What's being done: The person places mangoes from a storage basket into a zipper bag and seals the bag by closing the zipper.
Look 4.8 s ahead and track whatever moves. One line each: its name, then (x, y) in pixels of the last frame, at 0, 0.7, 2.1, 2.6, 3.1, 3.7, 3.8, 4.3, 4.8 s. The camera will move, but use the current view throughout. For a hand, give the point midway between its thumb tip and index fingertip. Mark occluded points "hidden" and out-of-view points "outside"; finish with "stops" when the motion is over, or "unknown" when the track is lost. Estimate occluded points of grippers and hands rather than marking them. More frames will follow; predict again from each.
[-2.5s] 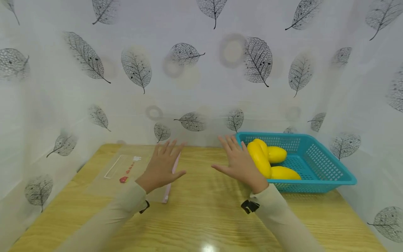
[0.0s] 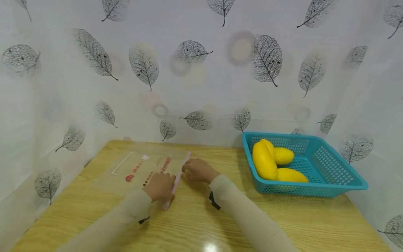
clear zipper bag with pink seal: (140, 172) (144, 175) (145, 172) (143, 168) (154, 161) (161, 161) (162, 162) (160, 162) (163, 156)
left hand: (171, 192) (170, 202) (171, 186) (171, 171) (169, 161) (160, 149) (162, 150) (170, 145) (168, 131)
right hand: (184, 174) (185, 177) (186, 171) (188, 161) (185, 164) (186, 160) (186, 158) (189, 155) (194, 152)

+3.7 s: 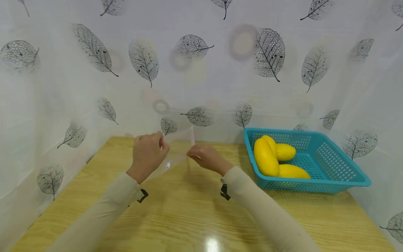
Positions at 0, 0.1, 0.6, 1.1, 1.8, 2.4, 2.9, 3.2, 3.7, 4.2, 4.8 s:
clear zipper bag with pink seal: (161, 158) (162, 159) (161, 160) (163, 153) (166, 153) (180, 146) (182, 144) (182, 142) (189, 146) (183, 150) (187, 152)
left hand: (161, 146) (163, 147) (171, 142) (168, 128) (167, 131) (160, 122) (152, 115) (155, 116) (179, 128) (159, 122) (171, 127)
right hand: (187, 157) (187, 155) (190, 152) (195, 149) (192, 153) (202, 131) (213, 124) (210, 126) (205, 125) (213, 126) (210, 134)

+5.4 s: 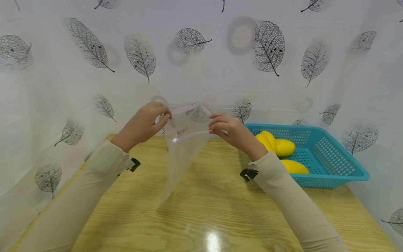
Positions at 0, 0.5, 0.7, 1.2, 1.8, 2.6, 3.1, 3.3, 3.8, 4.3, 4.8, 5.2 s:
clear zipper bag with pink seal: (183, 150) (184, 149) (185, 149) (184, 152) (187, 153) (174, 153) (193, 154) (191, 154) (180, 155) (175, 158) stops
left hand: (169, 118) (161, 115) (161, 117) (164, 123) (169, 126) (167, 124) (168, 128) stops
right hand: (210, 133) (208, 129) (208, 128) (207, 129) (211, 131) (203, 138) (212, 126) (212, 128) (211, 128) (213, 127) (233, 125) (256, 132)

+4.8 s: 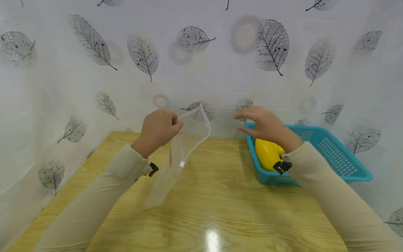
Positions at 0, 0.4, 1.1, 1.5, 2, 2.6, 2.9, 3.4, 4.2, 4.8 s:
yellow mango: (267, 153) (267, 153) (267, 153) (266, 152) (266, 151) (268, 153) (268, 152) (268, 152) (266, 130) (255, 114)
right hand: (236, 125) (258, 132) (267, 147) (266, 148) (267, 147) (268, 152) (266, 152) (267, 151) (268, 131) (258, 116)

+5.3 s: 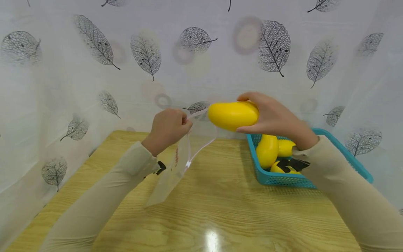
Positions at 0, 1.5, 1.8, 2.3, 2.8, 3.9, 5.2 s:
clear zipper bag with pink seal: (181, 156) (185, 156) (183, 152) (188, 152) (198, 156) (201, 157) (206, 159)
yellow mango: (233, 115) (203, 152) (179, 156) (181, 167) (198, 174) (194, 184) (195, 185)
left hand: (182, 125) (184, 117) (180, 111) (173, 113) (167, 117) (172, 119) (184, 119)
right hand: (238, 116) (210, 133) (214, 141) (222, 153) (224, 138) (232, 130) (272, 131)

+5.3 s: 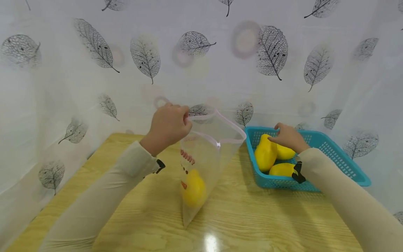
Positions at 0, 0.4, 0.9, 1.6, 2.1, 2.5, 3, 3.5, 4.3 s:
right hand: (271, 135) (273, 140) (273, 136) (270, 144) (267, 151) (262, 152) stops

